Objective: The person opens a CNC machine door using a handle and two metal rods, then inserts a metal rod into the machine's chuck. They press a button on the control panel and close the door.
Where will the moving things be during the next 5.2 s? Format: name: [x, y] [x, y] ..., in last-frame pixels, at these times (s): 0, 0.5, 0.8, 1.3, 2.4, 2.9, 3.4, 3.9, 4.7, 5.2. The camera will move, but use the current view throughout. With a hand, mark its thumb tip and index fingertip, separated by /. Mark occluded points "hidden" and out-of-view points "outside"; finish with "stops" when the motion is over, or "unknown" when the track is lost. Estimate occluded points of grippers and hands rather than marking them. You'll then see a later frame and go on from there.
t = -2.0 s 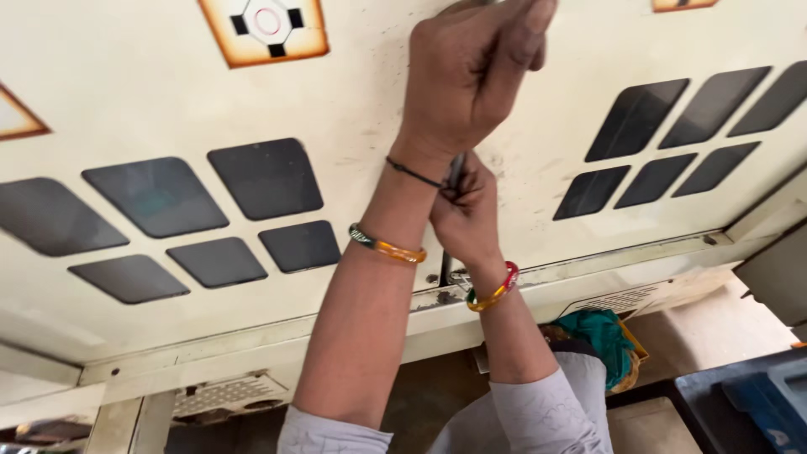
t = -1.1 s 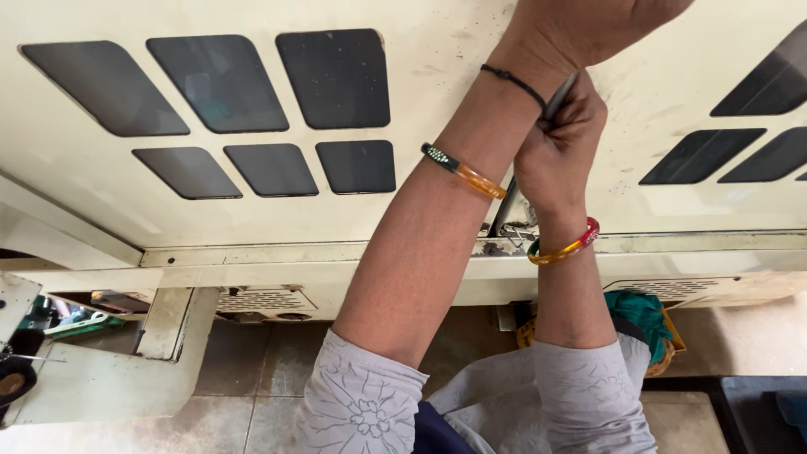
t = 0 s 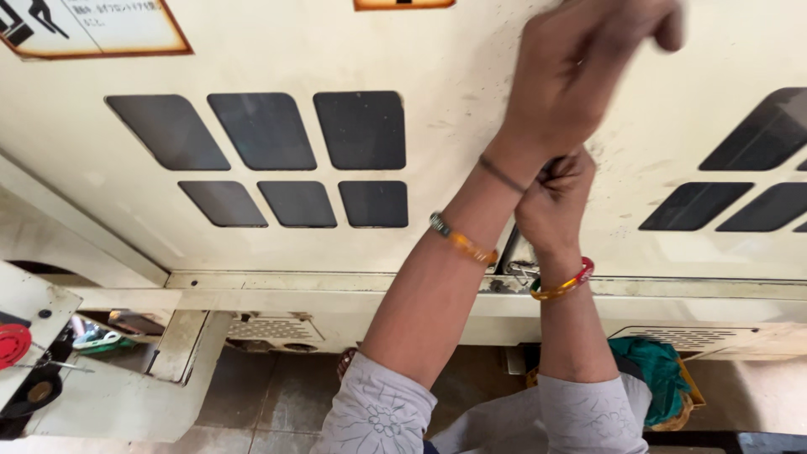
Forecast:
left hand: [632, 22]/[660, 38] [554, 100]/[553, 59] [623, 91]/[583, 77] [625, 80]/[581, 102] [627, 88]/[583, 103] [623, 88]/[576, 103] [624, 89]/[578, 103] [625, 91]/[574, 104] [623, 93]/[575, 104] [618, 96]/[570, 108]
right hand: [509, 151]/[526, 155] [502, 151]/[524, 126] [530, 146]/[524, 121] [481, 172]/[500, 150] [481, 174]/[502, 145] [480, 178]/[494, 151] [480, 181]/[502, 149] [481, 179]/[506, 144] [479, 180]/[504, 146] [477, 184]/[501, 152]

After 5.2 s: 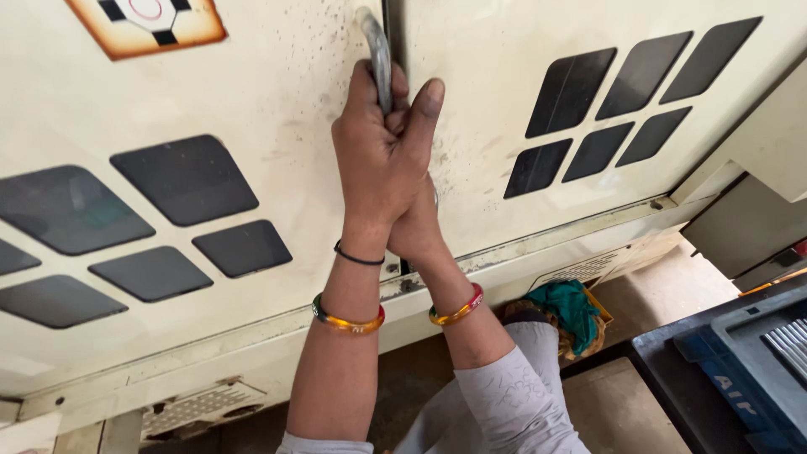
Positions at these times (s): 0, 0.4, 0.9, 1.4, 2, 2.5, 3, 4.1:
green and white patterned rag: hidden hidden hidden outside [700, 415] [498, 337] [468, 348] [448, 321]
left hand: [437, 87]/[404, 105] [436, 85]/[405, 105] [429, 91]/[404, 117] [431, 87]/[405, 114] [437, 118]/[398, 108] [490, 318]/[490, 293] [492, 356]/[472, 307] [359, 321]/[409, 249]
right hand: [354, 193]/[368, 156] [355, 202]/[366, 158] [740, 395]/[677, 336] [736, 389]/[666, 333] [663, 385]/[616, 352] [474, 377]/[478, 336] [454, 371]/[473, 317] [433, 340]/[436, 305]

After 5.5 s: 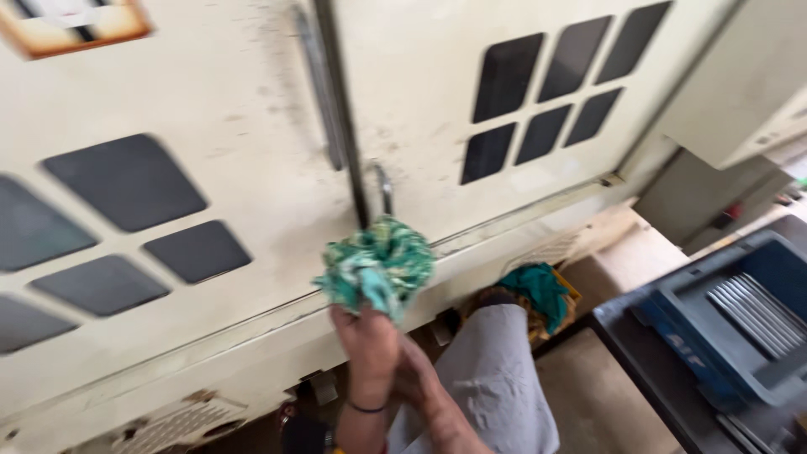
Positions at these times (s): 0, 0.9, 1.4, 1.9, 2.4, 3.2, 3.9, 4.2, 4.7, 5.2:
green and white patterned rag: [375, 269] [755, 367] outside [805, 411] [786, 424] stops
short steel rod: hidden outside outside outside outside [751, 417] [688, 375] [567, 337] [471, 334] [454, 332]
short steel rod: hidden [802, 408] [802, 408] [802, 408] [802, 408] [742, 422] [701, 378] [578, 341] [481, 336] [466, 333]
left hand: [371, 278]/[373, 264] [372, 342]/[424, 341] [357, 353]/[400, 363] [388, 358]/[407, 365] [389, 362]/[396, 367] [396, 362]/[405, 367] [417, 362]/[425, 367] [413, 365]/[422, 372] [422, 376]/[428, 386] [431, 381]/[427, 372]
right hand: [453, 406]/[397, 350] outside/[787, 395] [794, 438]/outside [779, 427]/[803, 436] outside outside [658, 396]/[669, 387] [571, 318]/[557, 303] [485, 302]/[470, 292] [477, 295]/[462, 284]

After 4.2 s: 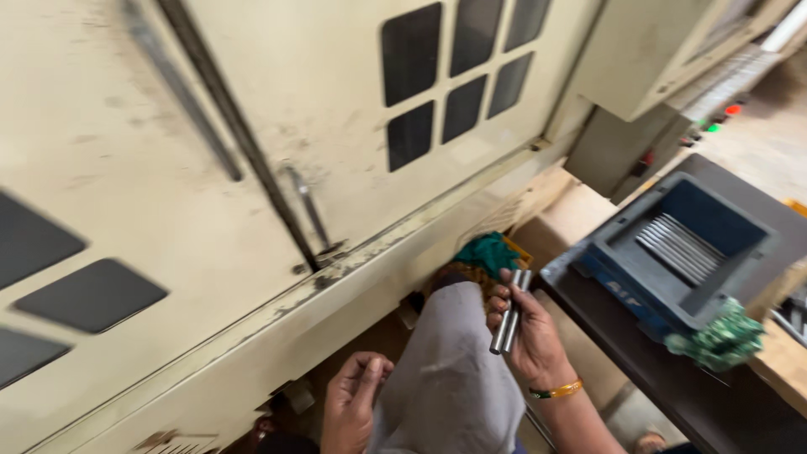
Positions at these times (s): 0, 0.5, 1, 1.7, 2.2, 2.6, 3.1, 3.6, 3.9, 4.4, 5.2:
short steel rod: [506, 311] [419, 323] [402, 324] [411, 327] [417, 332] [413, 342] [365, 350] [321, 378] [359, 378] [218, 290] [277, 73]
short steel rod: [516, 313] [430, 324] [414, 324] [424, 329] [431, 338] [425, 350] [371, 361] [324, 391] [357, 355] [400, 270] [345, 196]
left hand: [375, 360]/[386, 365] [383, 371]/[392, 379] [392, 375]/[387, 367] [399, 372]/[393, 363] [394, 362]/[398, 344] [406, 368]/[405, 343] [334, 373]/[334, 349] [336, 375]/[349, 360] [375, 363]/[362, 336] [236, 271]/[240, 273] [250, 56]/[208, 79]
right hand: [518, 284]/[503, 271] [435, 285]/[419, 278] [425, 279]/[409, 272] [438, 291]/[436, 268] [425, 319]/[436, 290] [418, 334]/[431, 302] [387, 354]/[394, 339] [364, 393]/[370, 384] [371, 377]/[368, 344] [372, 247]/[369, 285] [311, 176]/[302, 192]

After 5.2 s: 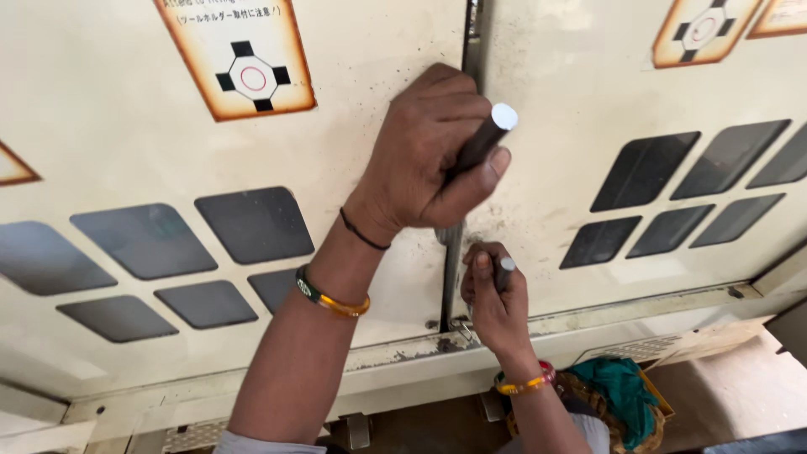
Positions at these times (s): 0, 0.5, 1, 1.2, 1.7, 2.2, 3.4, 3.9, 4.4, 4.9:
short steel rod: [477, 148] [463, 172] [473, 158] [489, 144] [490, 140] [488, 149] [509, 147] stops
short steel rod: [499, 277] [493, 284] [489, 277] [496, 278] [499, 270] [503, 296] [496, 302] [489, 308] [507, 348] [493, 385]
left hand: [503, 157]/[457, 166] [484, 178]/[463, 169] [496, 164]/[460, 174] [509, 154]/[466, 175] [525, 123]/[501, 153] [522, 122]/[493, 155] [539, 133]/[514, 146] [537, 129]/[510, 154] [541, 130]/[513, 154] [543, 130]/[513, 157]
right hand: [483, 254]/[466, 263] [478, 258]/[462, 265] [504, 279]/[468, 268] [521, 259]/[474, 260] [479, 250]/[465, 245] [505, 269]/[472, 242] [510, 285]/[480, 242] [481, 302]/[494, 291] [525, 336]/[513, 322] [513, 379]/[502, 360]

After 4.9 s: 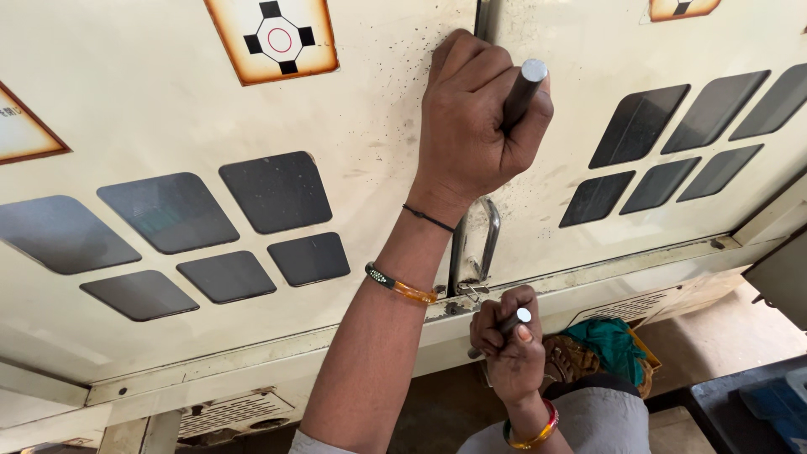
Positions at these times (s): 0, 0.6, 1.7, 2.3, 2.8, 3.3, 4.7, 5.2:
short steel rod: [501, 333] [497, 347] [505, 346] [525, 284] [490, 281] [494, 285] [491, 301] [489, 298]
left hand: [546, 84]/[518, 112] [544, 81]/[514, 115] [541, 80]/[515, 114] [535, 80]/[514, 110] [542, 79]/[517, 104] [565, 86]/[524, 121] unknown
right hand: [520, 325]/[508, 312] [539, 317]/[514, 337] [577, 302]/[523, 337] [494, 250]/[507, 249] [459, 252]/[473, 257] [461, 260]/[479, 258] [460, 271]/[481, 276] [458, 273]/[477, 275]

